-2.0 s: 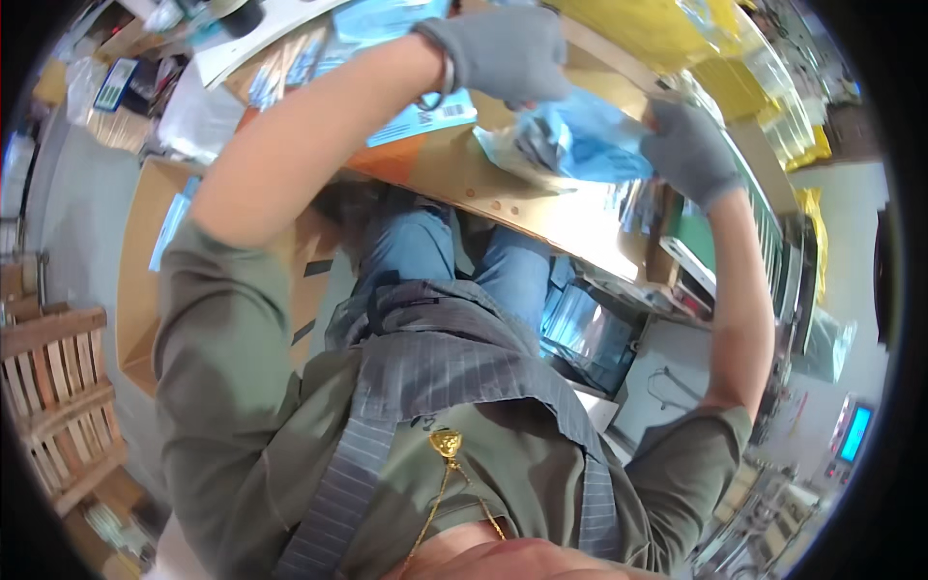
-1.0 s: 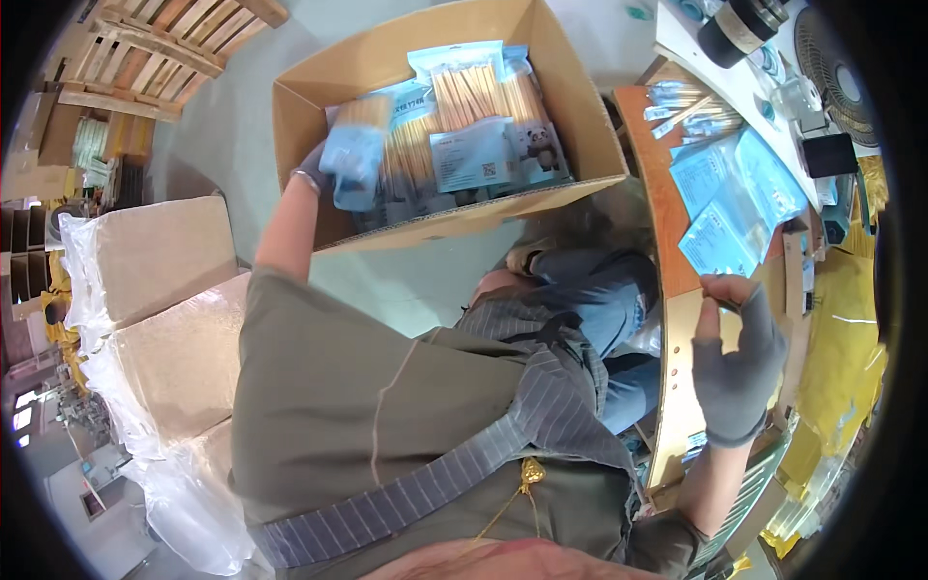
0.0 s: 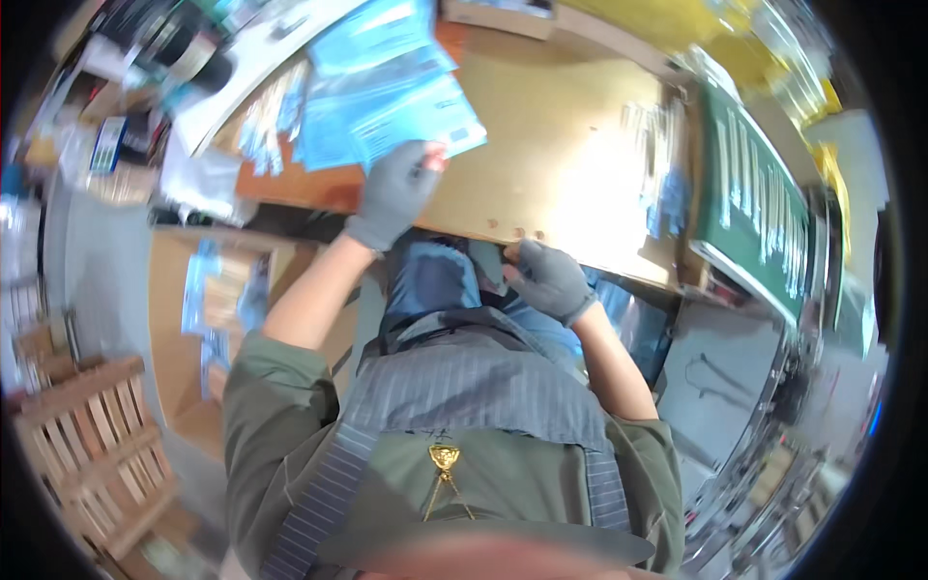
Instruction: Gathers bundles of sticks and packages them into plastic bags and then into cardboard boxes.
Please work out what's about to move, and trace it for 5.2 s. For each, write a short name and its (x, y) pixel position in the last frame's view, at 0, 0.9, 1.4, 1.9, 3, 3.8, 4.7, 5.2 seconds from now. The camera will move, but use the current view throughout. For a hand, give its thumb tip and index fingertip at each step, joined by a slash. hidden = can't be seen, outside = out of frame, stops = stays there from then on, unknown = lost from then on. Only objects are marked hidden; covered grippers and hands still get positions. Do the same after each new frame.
bundle of wrapped sticks: (651, 167) (555, 136) (560, 136) (559, 136) hidden hidden (576, 140) (566, 133)
left hand: (436, 163)/(435, 153) (535, 135)/(515, 104) (543, 149)/(531, 98) (541, 144)/(529, 99) unknown
right hand: (511, 261)/(518, 242) (587, 171)/(608, 166) (574, 232)/(599, 220) (575, 234)/(606, 217) unknown

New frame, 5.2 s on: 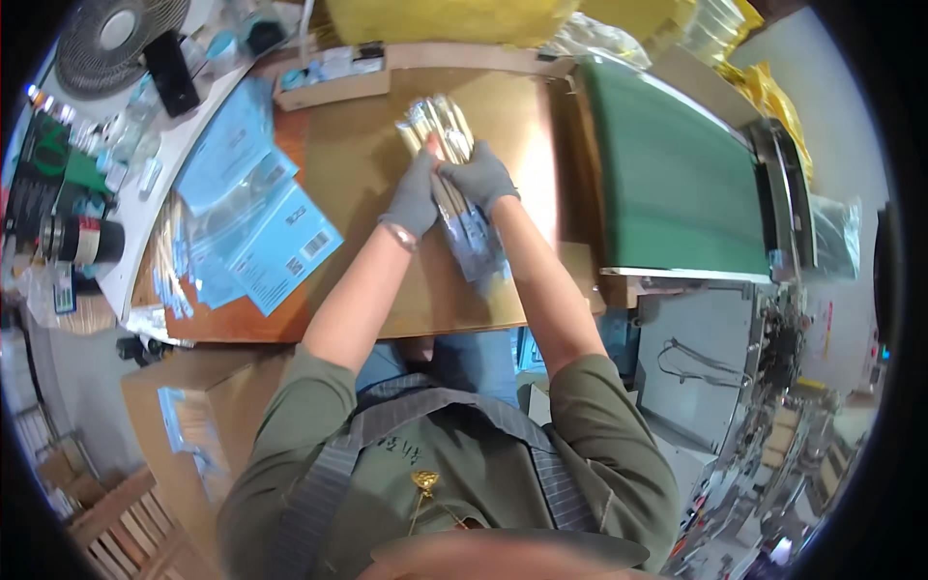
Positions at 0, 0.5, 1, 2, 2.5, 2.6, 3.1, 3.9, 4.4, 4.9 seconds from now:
bundle of wrapped sticks: (454, 186) (424, 164) (412, 383) (425, 403) (420, 376) (419, 369) (408, 385) (401, 389) (388, 248) (188, 427)
blue plastic bag with clear window: (254, 215) (254, 215) (254, 215) (293, 249) (344, 247) (344, 259) (350, 333) (380, 402) (396, 230) (197, 402)
blue plastic bag with clear window: hidden hidden hidden hidden (289, 230) (290, 241) (307, 315) (333, 336) stops
left hand: (428, 137)/(460, 147) (420, 237)/(399, 134) (395, 341)/(423, 309) (291, 307)/(286, 302) (369, 285)/(366, 282) (372, 302)/(370, 293) (366, 365)/(365, 355) (371, 420)/(375, 411) (229, 221)/(281, 240) (173, 449)/(180, 402)
right hand: (433, 165)/(471, 150) (414, 220)/(436, 128) (386, 319)/(371, 295) (424, 322)/(421, 329) (391, 304)/(373, 291) (390, 297)/(376, 287) (414, 380)/(430, 317) (459, 406)/(471, 385) (439, 171)/(467, 176) (331, 329)/(304, 268)

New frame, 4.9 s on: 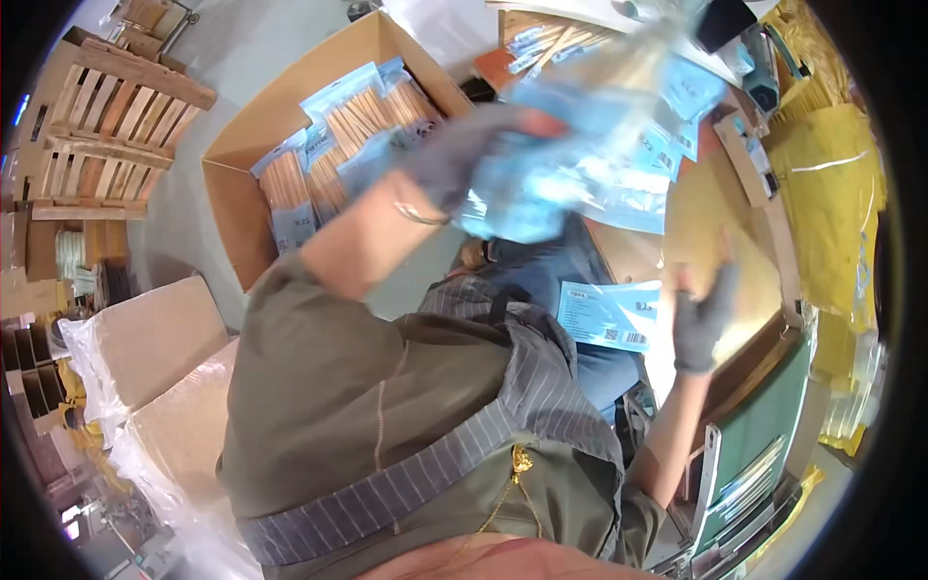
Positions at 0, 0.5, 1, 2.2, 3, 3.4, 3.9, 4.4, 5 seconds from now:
bundle of wrapped sticks: (573, 145) (386, 119) hidden hidden hidden hidden hidden hidden hidden
blue plastic bag with clear window: (573, 145) (385, 122) hidden hidden hidden hidden hidden hidden hidden
blue plastic bag with clear window: (621, 261) (649, 239) (672, 215) (662, 206) (663, 154) stops
bundle of wrapped sticks: (750, 481) (750, 481) (750, 481) (750, 481) (750, 481) (750, 481) (750, 481) (750, 481) (736, 342)
left hand: (541, 126)/(575, 124) (406, 142)/(363, 116) (491, 63)/(492, 46) (616, 189)/(605, 139) (599, 101)/(576, 66) (685, 249)/(694, 218) (687, 256)/(693, 227) (683, 260)/(689, 232) (686, 272)/(694, 246)
right hand: (685, 269)/(723, 231) (650, 255)/(677, 247) (676, 257)/(698, 263) (641, 317)/(668, 320) (642, 316)/(668, 318) (638, 304)/(666, 305) (640, 316)/(667, 318) (639, 321)/(666, 321) (737, 310)/(763, 340)

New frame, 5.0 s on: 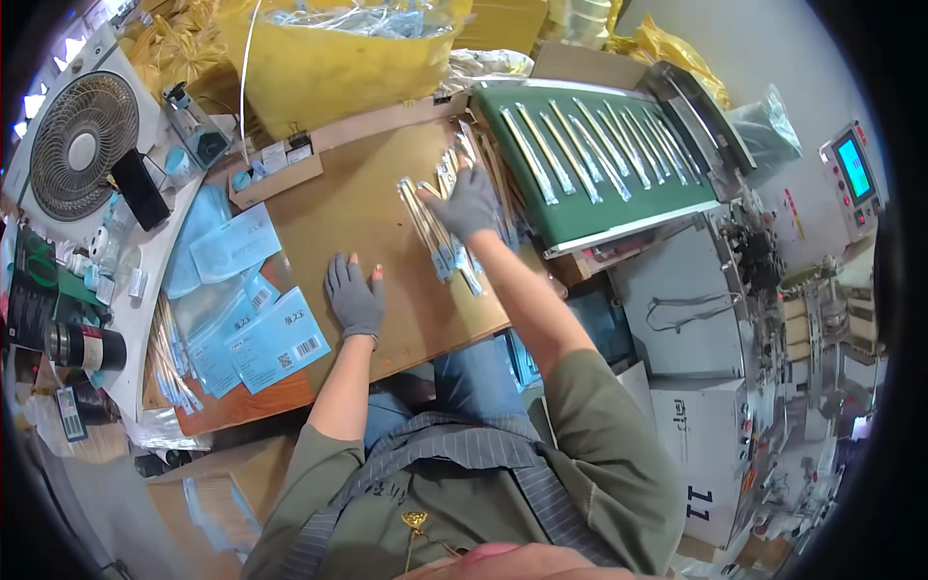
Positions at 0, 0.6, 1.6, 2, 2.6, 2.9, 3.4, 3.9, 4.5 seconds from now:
bundle of wrapped sticks: (450, 225) (404, 224) (408, 221) (409, 218) (408, 214) (409, 214) (408, 217) (404, 228) (408, 221)
left hand: (377, 270)/(352, 256) (398, 256)/(367, 233) stops
right hand: (426, 203)/(467, 162) (466, 193)/(483, 179) (423, 322)/(435, 262) (409, 313)/(425, 255) (406, 313)/(422, 257) (405, 313)/(420, 258) (425, 303)/(439, 251) (606, 148)/(627, 145) (395, 192)/(430, 181)

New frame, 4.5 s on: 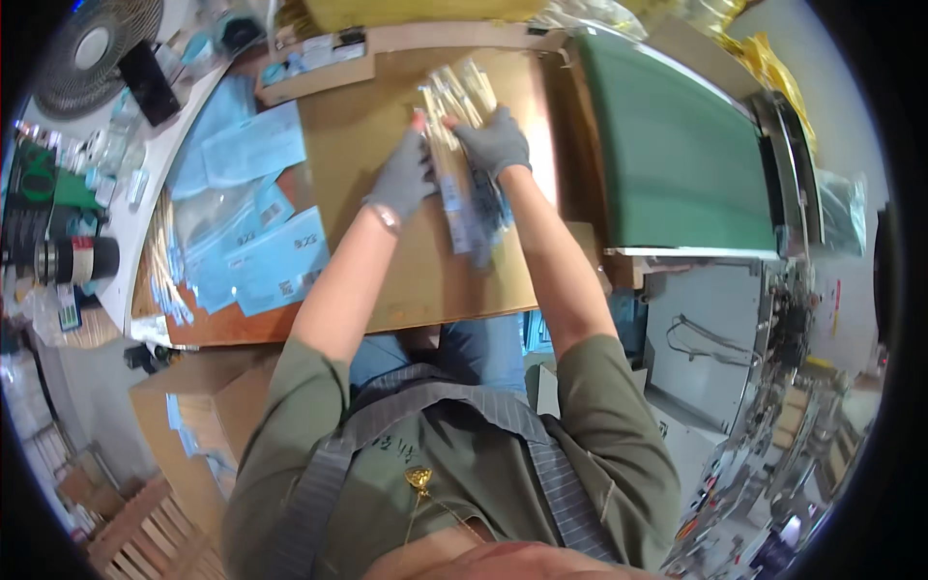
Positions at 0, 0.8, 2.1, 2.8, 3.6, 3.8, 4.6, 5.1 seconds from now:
blue plastic bag with clear window: (264, 206) (264, 206) (325, 239) (373, 286) (370, 261) (345, 380) (249, 452) hidden
bundle of wrapped sticks: (467, 157) (420, 204) (408, 391) (433, 371) (353, 295) (339, 390) (248, 449) hidden
left hand: (416, 118)/(439, 136) (427, 271)/(421, 192) (358, 277)/(354, 274) (396, 361)/(393, 345) (267, 283)/(275, 283) (306, 326)/(368, 313) (264, 463)/(250, 470) (230, 309)/(215, 289)
right hand: (460, 120)/(504, 117) (383, 255)/(415, 157) (366, 328)/(340, 304) (435, 319)/(411, 325) (455, 226)/(435, 209) (341, 406)/(329, 398) (307, 402)/(277, 388) (395, 280)/(399, 251)

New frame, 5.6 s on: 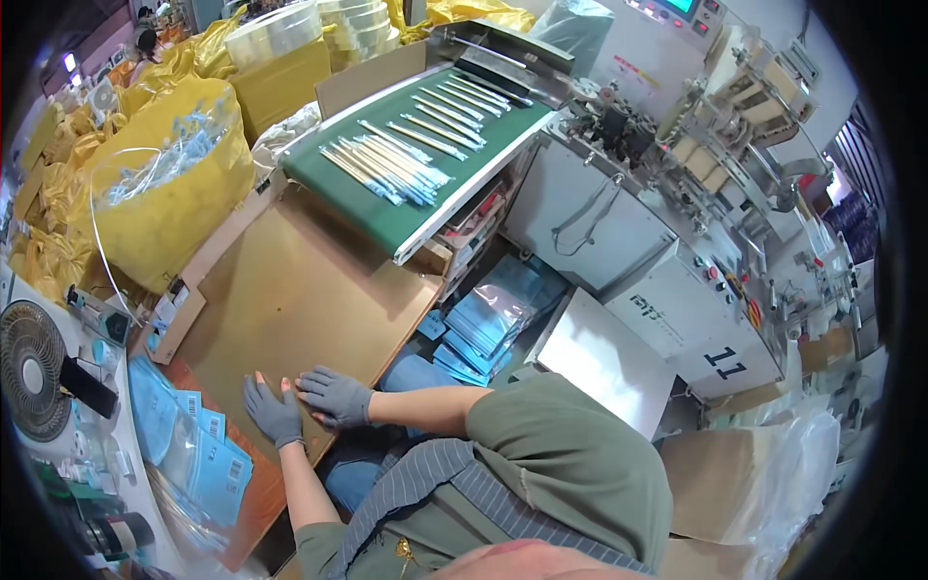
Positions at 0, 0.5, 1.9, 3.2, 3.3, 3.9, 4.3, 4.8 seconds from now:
bundle of wrapped sticks: (384, 167) (384, 167) (384, 167) (258, 342) (241, 357) (243, 361) stops
left hand: (282, 383)/(255, 374) (285, 383)/(257, 375) (285, 383)/(257, 375) (283, 364)/(258, 363) stops
right hand: (317, 416)/(300, 394) (320, 416)/(304, 395) (320, 416)/(304, 394) (301, 294)/(306, 286) (315, 301)/(318, 294) (357, 353)/(350, 343) stops

